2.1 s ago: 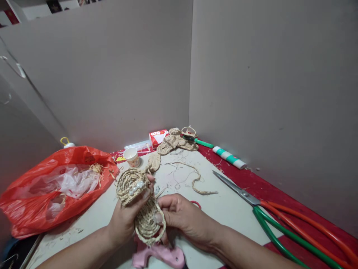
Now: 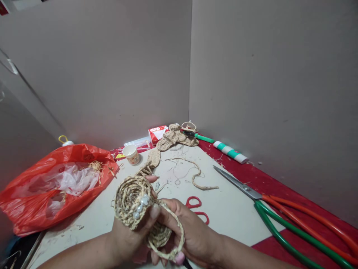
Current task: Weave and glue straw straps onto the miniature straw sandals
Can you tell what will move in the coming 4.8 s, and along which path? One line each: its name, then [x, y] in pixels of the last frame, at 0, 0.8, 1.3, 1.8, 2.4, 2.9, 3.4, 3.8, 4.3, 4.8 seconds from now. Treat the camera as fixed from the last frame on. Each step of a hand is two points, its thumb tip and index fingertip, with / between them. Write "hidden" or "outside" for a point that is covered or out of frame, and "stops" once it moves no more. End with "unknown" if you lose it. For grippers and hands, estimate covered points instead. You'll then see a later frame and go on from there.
miniature straw sandal with pearl beads: [147, 216] [146, 218] [147, 220] [152, 200] [160, 182] [156, 190] [157, 194] [157, 196] [156, 195] [142, 173]
left hand: [159, 203]/[152, 174] [160, 202]/[162, 182] [163, 205]/[163, 185] [151, 206]/[160, 174] [149, 185]/[165, 188] [147, 196]/[165, 184] [153, 207]/[166, 182] [153, 206]/[163, 182] [151, 204]/[164, 186] [131, 167]/[146, 164]
right hand: [154, 205]/[142, 225] [157, 205]/[143, 233] [153, 207]/[140, 227] [158, 193]/[146, 199] [164, 181]/[153, 193] [162, 188]/[144, 205] [160, 197]/[145, 205] [159, 201]/[143, 207] [161, 199]/[145, 211] [157, 195]/[158, 192]

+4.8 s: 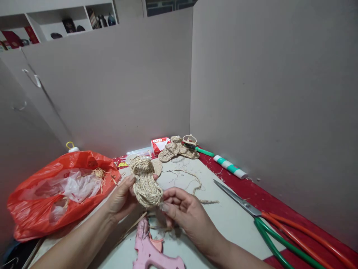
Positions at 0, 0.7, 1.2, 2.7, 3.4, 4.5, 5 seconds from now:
miniature straw sandal with pearl beads: [146, 182] [148, 188] [151, 199] [150, 181] [150, 177] [187, 159] [183, 162]
left hand: [136, 176]/[150, 173] [141, 179]/[155, 183] [143, 178]/[166, 197] [141, 175]/[156, 178] [142, 177]/[156, 176] [141, 184]/[139, 197] [142, 186]/[139, 195]
right hand: [160, 204]/[161, 201] [172, 190]/[168, 193] [171, 180]/[162, 185] [180, 173]/[170, 177] [160, 198]/[157, 197] [187, 175]/[194, 172] [189, 168]/[190, 169]

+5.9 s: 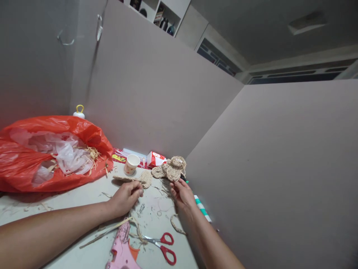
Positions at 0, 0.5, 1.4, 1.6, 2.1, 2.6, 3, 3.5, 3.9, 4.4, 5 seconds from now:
miniature straw sandal with pearl beads: [176, 169] [158, 185] [158, 185] [157, 186] [169, 193] [165, 187] [167, 193] [164, 198] [172, 191] [163, 197] [162, 204]
left hand: [144, 190]/[142, 195] [147, 185]/[149, 187] [152, 199]/[154, 196] [155, 200]/[155, 198] [164, 209]/[164, 206] [163, 203]/[162, 202] [167, 211]/[164, 219] [167, 215]/[162, 223] [163, 219]/[161, 217] [161, 215]/[151, 219] [163, 224]/[158, 229]
right hand: [176, 177]/[173, 176] [159, 201]/[157, 199] [157, 202]/[155, 200] [154, 204]/[153, 202] [161, 209]/[160, 214] [164, 206]/[159, 206] [164, 212]/[161, 223] [160, 213]/[158, 222] [171, 209]/[167, 215] [165, 217]/[160, 221] [165, 221]/[161, 232]

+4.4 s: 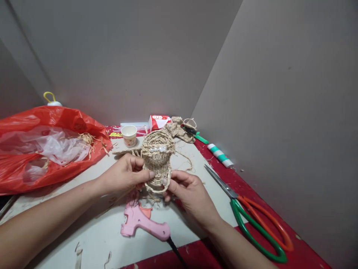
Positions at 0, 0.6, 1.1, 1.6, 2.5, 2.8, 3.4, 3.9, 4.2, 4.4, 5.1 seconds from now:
miniature straw sandal with pearl beads: [158, 161] [157, 168] [157, 173] [156, 166] [155, 171] [153, 171] [164, 158] [145, 156] [138, 149] [139, 150] [144, 158]
left hand: [158, 180]/[147, 186] [160, 188]/[157, 193] [162, 190]/[164, 191] [160, 184]/[161, 185] [160, 186]/[164, 184] [160, 187]/[163, 187] [147, 153]/[160, 158] [134, 144]/[159, 155] [127, 136]/[152, 145] [130, 137]/[152, 147] [136, 144]/[154, 155]
right hand: [162, 180]/[161, 185] [160, 185]/[162, 195] [157, 187]/[163, 199] [159, 185]/[158, 183] [155, 188]/[157, 193] [154, 187]/[154, 190] [167, 176]/[160, 177] [159, 188]/[152, 195] [176, 166]/[171, 173] [173, 166]/[170, 178] [173, 166]/[169, 185]

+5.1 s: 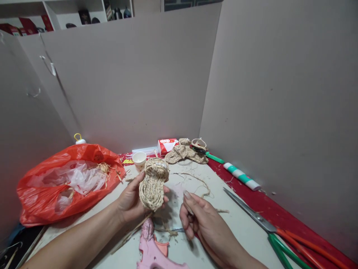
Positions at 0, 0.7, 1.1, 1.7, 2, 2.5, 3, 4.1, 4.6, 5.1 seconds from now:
miniature straw sandal with pearl beads: [154, 184] [157, 185] [161, 189] [163, 187] [169, 196] [172, 200] [170, 204] [172, 202] [172, 204] [168, 199]
left hand: [146, 171]/[163, 181] [149, 175]/[164, 181] [152, 183]/[166, 183] [169, 198]/[165, 199] [175, 210]/[176, 200] [170, 216]/[173, 214] [171, 220]/[176, 217] [173, 219]/[178, 216] [171, 221]/[179, 221] [169, 214]/[171, 214]
right hand: [181, 192]/[182, 213] [173, 201]/[176, 221] [173, 206]/[172, 222] [175, 203]/[173, 208] [176, 206]/[178, 206] [174, 211]/[177, 212] [174, 215]/[177, 217] [175, 213]/[173, 208] [174, 218]/[168, 206] [179, 205]/[175, 204]

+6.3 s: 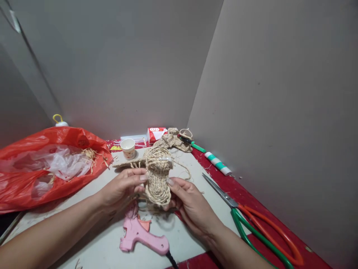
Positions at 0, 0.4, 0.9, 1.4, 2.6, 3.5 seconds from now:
miniature straw sandal with pearl beads: [158, 175] [153, 185] [148, 183] [144, 181] [146, 181] [160, 169]
left hand: [150, 178]/[159, 176] [147, 186]/[161, 180] [141, 184]/[156, 174] [135, 178]/[149, 173] [147, 169]/[144, 161] [137, 165]/[135, 160]
right hand: [167, 180]/[160, 188] [160, 189]/[157, 198] [166, 182]/[160, 194] [166, 176]/[159, 188] [150, 208]/[155, 173] [170, 189]/[163, 173]

